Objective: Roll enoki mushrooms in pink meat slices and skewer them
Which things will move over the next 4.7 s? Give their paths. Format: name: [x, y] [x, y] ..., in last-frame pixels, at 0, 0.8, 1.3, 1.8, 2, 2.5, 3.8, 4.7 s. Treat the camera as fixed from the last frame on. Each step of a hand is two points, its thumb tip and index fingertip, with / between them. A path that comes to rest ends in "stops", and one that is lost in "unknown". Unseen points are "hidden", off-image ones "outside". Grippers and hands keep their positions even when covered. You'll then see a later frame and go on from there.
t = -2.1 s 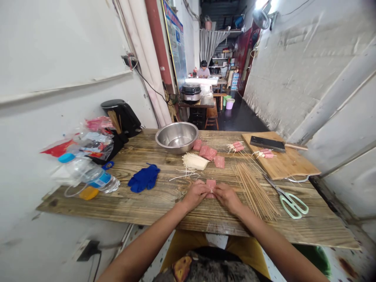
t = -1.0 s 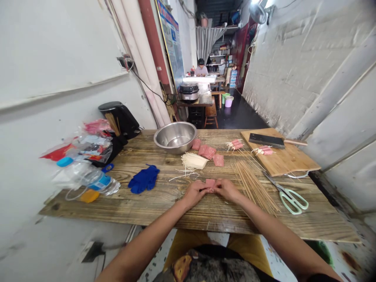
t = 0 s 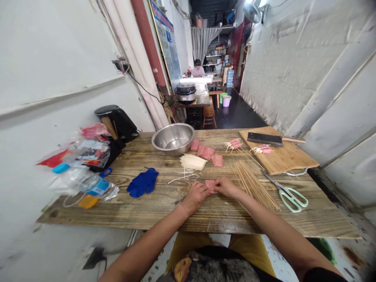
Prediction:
right hand: [214, 189]/[214, 192] [211, 192]/[211, 193] [211, 189]/[211, 191] [212, 189]/[211, 189] [212, 189]/[211, 189] [213, 188]/[212, 189] [210, 188]/[211, 189] [211, 186]/[210, 185]

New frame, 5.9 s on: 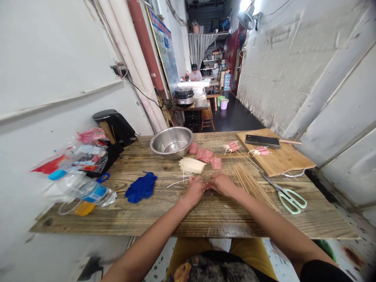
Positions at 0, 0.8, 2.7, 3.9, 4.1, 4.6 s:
left hand: [210, 186]/[210, 190] [210, 185]/[209, 188] [210, 185]/[214, 183] stops

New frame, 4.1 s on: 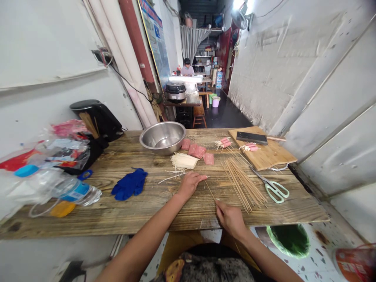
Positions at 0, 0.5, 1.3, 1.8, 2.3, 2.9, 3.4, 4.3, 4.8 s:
pink meat slice with enoki filling: [203, 178] [203, 177] [203, 177] [203, 177] [203, 177] [203, 177] [203, 177] [212, 178] [210, 180]
bamboo skewer: [214, 199] [214, 198] [214, 200] [213, 201] [212, 199] [213, 200] [212, 199] [222, 197] [225, 203]
left hand: [203, 179]/[207, 177] [203, 179]/[207, 177] [205, 178]/[208, 178] [205, 178]/[208, 178] [205, 177]/[207, 178] [206, 177]/[207, 179] [206, 178]/[207, 180] [215, 180]/[215, 182] [189, 186]/[191, 178]
right hand: [219, 207]/[215, 202] [218, 205]/[214, 201] [216, 205]/[214, 200] [215, 203]/[212, 198] [214, 198]/[212, 195] [211, 193]/[210, 192] [211, 190]/[209, 190] [220, 191]/[217, 189] [213, 163]/[214, 164]

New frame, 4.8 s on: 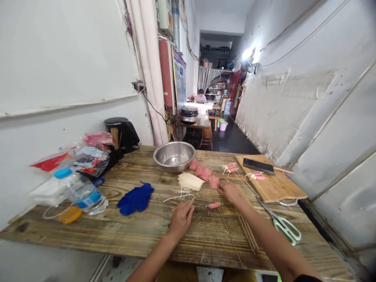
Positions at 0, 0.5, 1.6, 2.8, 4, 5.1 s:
pink meat slice: [214, 183] [214, 182] [191, 218] stops
small bunch of enoki mushrooms: [192, 199] [180, 196] [179, 195] [183, 192] [197, 196] [198, 192]
left hand: [192, 209]/[196, 200] [178, 207]/[182, 200] [177, 207]/[181, 200] [184, 200]/[189, 191] [199, 198]/[193, 205] [197, 191]/[201, 195]
right hand: [219, 188]/[219, 189] [219, 178]/[220, 181] [197, 187]/[198, 188] [198, 186]/[198, 189] [202, 195]/[202, 193] [197, 191]/[196, 194]

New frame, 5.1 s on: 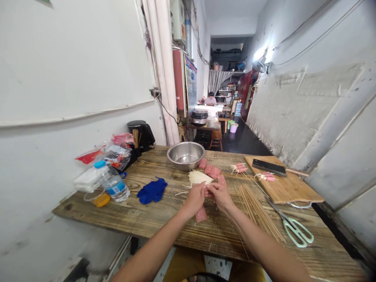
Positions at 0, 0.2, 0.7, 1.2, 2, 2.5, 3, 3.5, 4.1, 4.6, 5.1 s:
small bunch of enoki mushrooms: [206, 186] [203, 192] [198, 207] [200, 210] [200, 213] [200, 213] [200, 212] hidden hidden hidden hidden
left hand: [206, 186]/[210, 190] [206, 191]/[202, 199] [202, 206]/[198, 212] [199, 210]/[201, 212] [201, 217]/[203, 217] [201, 218]/[204, 216] [201, 218]/[206, 212] [201, 212]/[202, 212] [200, 214]/[205, 210] [200, 212]/[202, 213] [199, 211]/[201, 213]
right hand: [206, 185]/[205, 189] [203, 194]/[203, 192] [201, 207]/[197, 207] [202, 211]/[201, 215] [204, 219]/[204, 220] [203, 220]/[205, 220] [203, 216]/[203, 218] [202, 211]/[201, 213] [203, 208]/[202, 210] [200, 209]/[201, 211] [198, 212]/[201, 215]

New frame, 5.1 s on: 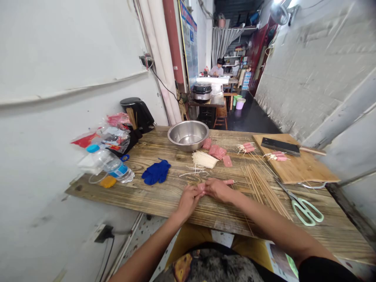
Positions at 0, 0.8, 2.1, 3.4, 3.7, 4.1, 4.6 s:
left hand: [204, 192]/[206, 194] [205, 192]/[205, 194] [204, 194]/[208, 191] [203, 190]/[205, 190] [204, 186]/[203, 192] [202, 186]/[202, 188] [202, 186]/[208, 182]

